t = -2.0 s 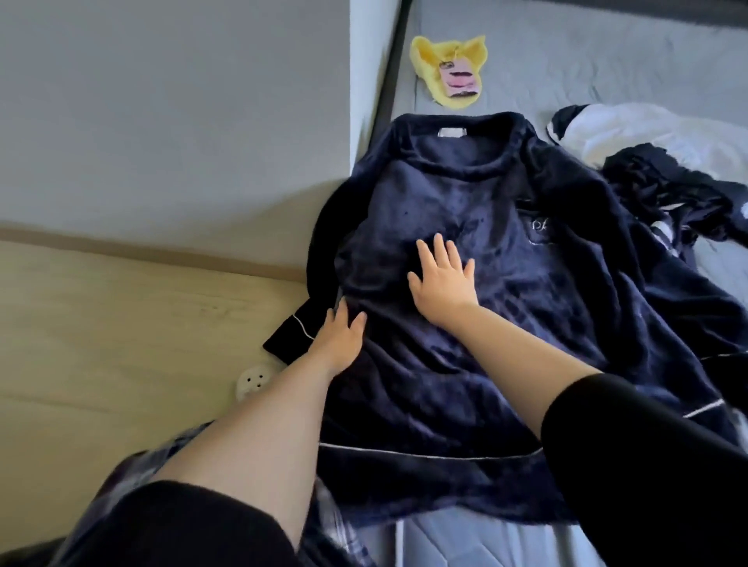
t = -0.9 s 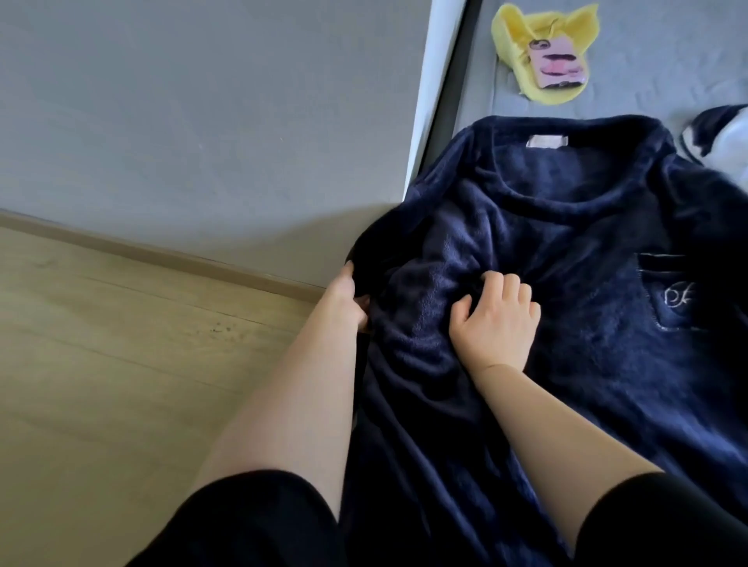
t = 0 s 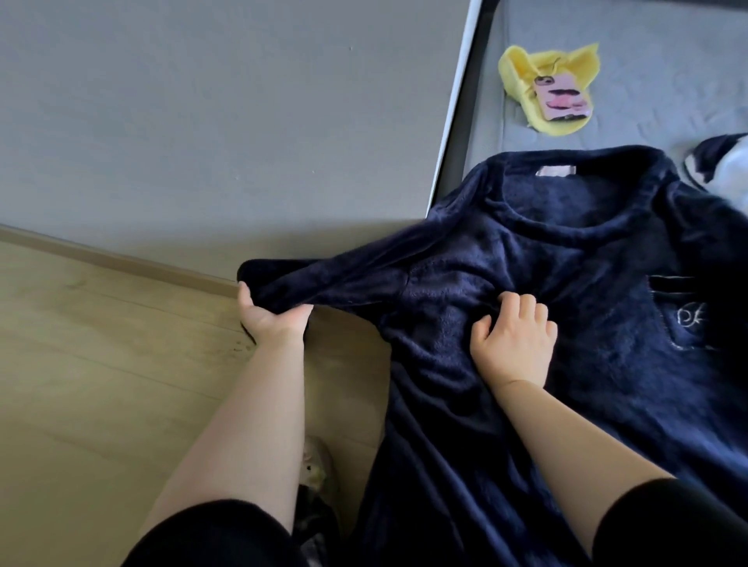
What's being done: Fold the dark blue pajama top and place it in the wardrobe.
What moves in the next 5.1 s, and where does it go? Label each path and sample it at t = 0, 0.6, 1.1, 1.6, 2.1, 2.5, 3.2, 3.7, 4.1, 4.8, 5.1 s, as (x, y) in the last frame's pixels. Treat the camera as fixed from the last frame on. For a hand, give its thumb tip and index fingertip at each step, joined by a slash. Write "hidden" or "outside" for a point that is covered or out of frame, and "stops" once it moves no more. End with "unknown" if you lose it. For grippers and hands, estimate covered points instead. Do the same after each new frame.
dark blue pajama top: (567, 386) (615, 451) (653, 478) (643, 476) (627, 462) (614, 447) (654, 478) (652, 465) (624, 454) (617, 431) (616, 429)
left hand: (252, 275)/(276, 274) (454, 286)/(421, 270) (452, 380)/(451, 364) (456, 372)/(460, 361) (450, 319)/(460, 318) (409, 315)/(443, 313) (506, 395)/(542, 401) (628, 566)/outside (507, 410)/(505, 410) (444, 331)/(462, 332) (426, 317)/(460, 323)
right hand: (490, 320)/(504, 311) (594, 270)/(564, 287) outside/(677, 376) (734, 451)/(720, 457) (585, 395)/(575, 379) (606, 347)/(623, 367) outside/(727, 485) outside (747, 473)/(736, 436) (542, 332)/(562, 355) (574, 365)/(576, 379)

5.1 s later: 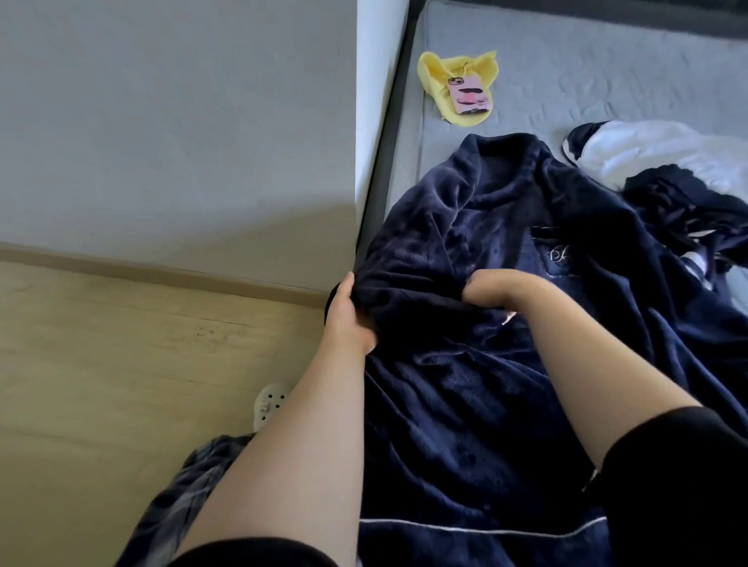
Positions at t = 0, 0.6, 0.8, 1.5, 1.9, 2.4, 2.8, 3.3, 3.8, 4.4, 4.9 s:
dark blue pajama top: (503, 339) (507, 352) (516, 357) (526, 354) (522, 347) (530, 379) (528, 378) (533, 382) (506, 359) (505, 345) (501, 344)
left hand: (359, 270)/(388, 275) (362, 266)/(388, 274) (442, 309)/(451, 318) (645, 439)/(611, 388) (651, 489)/(618, 407) (501, 348)/(513, 358) (569, 313)/(531, 309) (481, 356)/(507, 358) (515, 303)/(499, 258) (494, 241)/(488, 256) (481, 251)/(480, 263)
right hand: (472, 296)/(472, 306) (456, 232)/(459, 270) (508, 318)/(516, 334) (731, 381)/(719, 391) outside (603, 359)/(599, 369) (559, 343)/(552, 320) (590, 327)/(556, 330) (608, 280)/(575, 286) (596, 228)/(555, 241) (619, 237)/(576, 244)

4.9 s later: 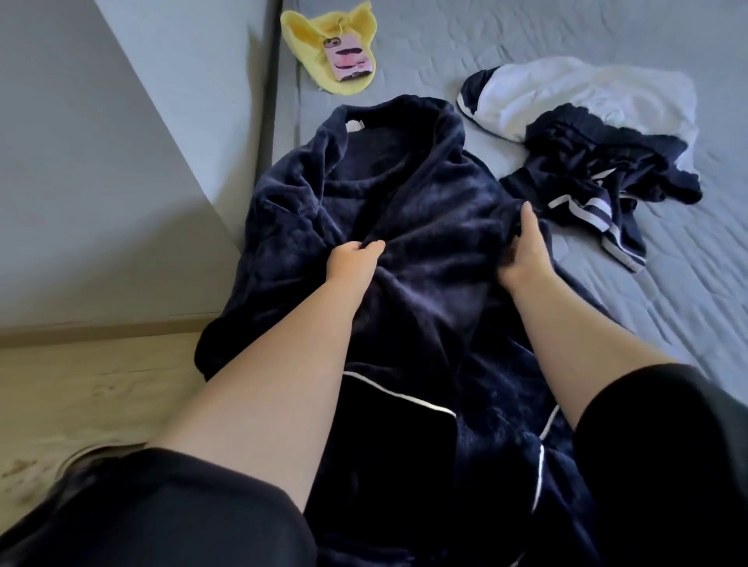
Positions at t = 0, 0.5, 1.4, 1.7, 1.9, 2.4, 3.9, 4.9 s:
dark blue pajama top: (421, 339) (427, 370) (434, 389) (428, 378) (427, 383) (421, 363) (389, 307) (433, 391)
left hand: (379, 240)/(379, 254) (371, 335)/(354, 307) (334, 453)/(292, 428) (331, 450)/(298, 394) (357, 437)/(354, 373) (355, 334)/(341, 296) (281, 120)/(273, 114) (309, 342)/(321, 325)
right hand: (519, 196)/(480, 211) (446, 309)/(458, 304) (430, 403)/(463, 388) (420, 434)/(423, 377) (432, 392)/(431, 341) (411, 299)/(420, 290) (379, 238)/(391, 240) (499, 307)/(494, 291)

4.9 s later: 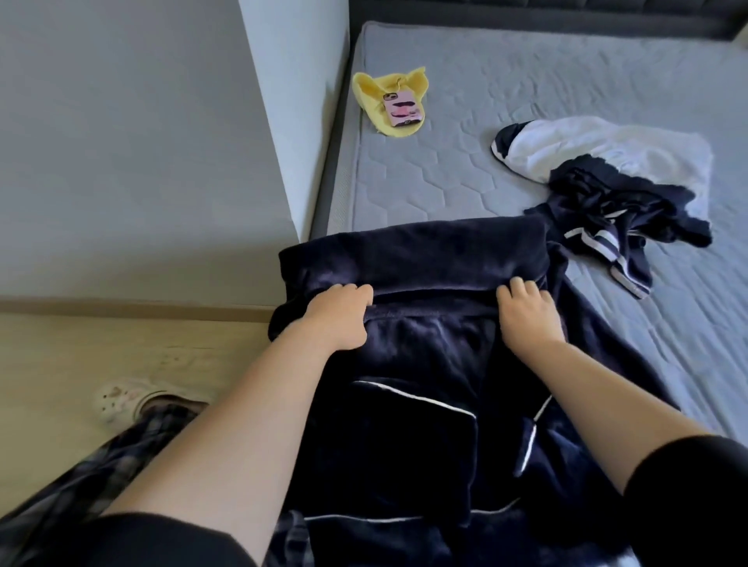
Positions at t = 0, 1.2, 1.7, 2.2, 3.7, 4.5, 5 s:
dark blue pajama top: (450, 374) (433, 348) (437, 364) (443, 382) (451, 410) (475, 414) (475, 411)
left hand: (353, 320)/(364, 309) (361, 257)/(356, 223) (332, 271)/(320, 243) (310, 330)/(311, 301) (416, 389)/(396, 335) (326, 385)/(295, 345) (307, 390)/(289, 388)
right hand: (512, 312)/(509, 299) (449, 248)/(429, 198) (461, 228)/(455, 224) (515, 271)/(508, 261) (558, 330)/(576, 315) (393, 357)/(396, 326) (401, 354)/(403, 326)

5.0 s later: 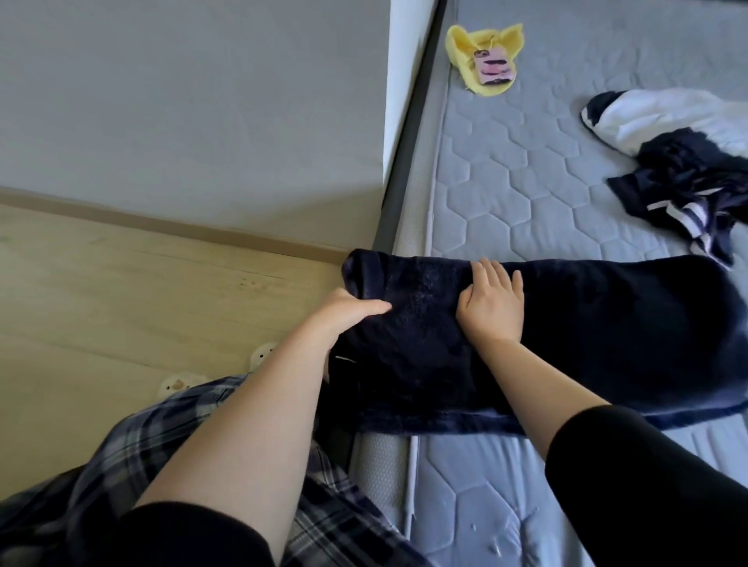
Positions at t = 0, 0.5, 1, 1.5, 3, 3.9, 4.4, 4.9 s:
dark blue pajama top: (538, 341) (515, 325) (413, 302) (431, 290) (494, 281) (506, 305) stops
left hand: (391, 303)/(373, 301) (369, 245)/(360, 224) (305, 205)/(289, 187) (371, 223)/(399, 204) (443, 228)/(389, 203) (476, 334)/(440, 305) (448, 320)/(436, 335) (514, 301)/(500, 255)
right hand: (474, 288)/(476, 266) (479, 266)/(505, 245) (357, 256)/(373, 236) (510, 241)/(462, 252) (554, 271)/(529, 243) (512, 234)/(507, 219) (512, 236)/(517, 217) (537, 250)/(564, 233)

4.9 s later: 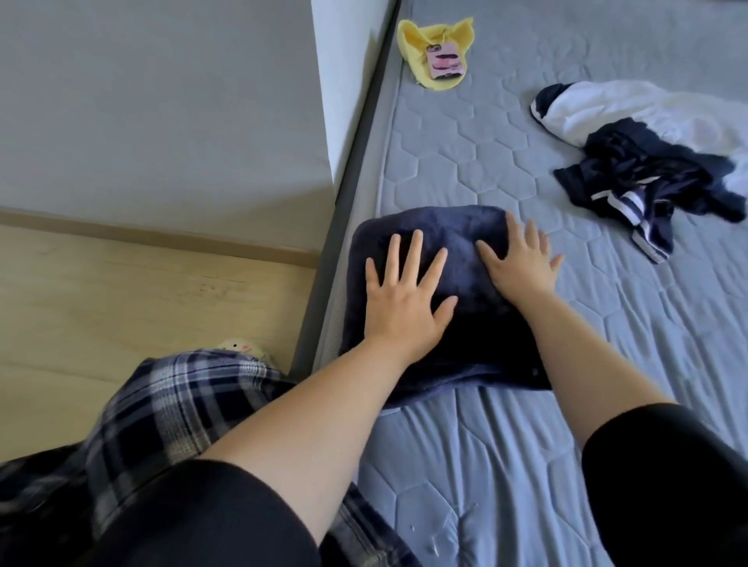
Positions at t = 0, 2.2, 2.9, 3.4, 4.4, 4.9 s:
dark blue pajama top: (450, 302) outside hidden hidden hidden hidden
left hand: (451, 297)/(439, 251) outside unknown
right hand: (480, 244)/(507, 226) outside unknown

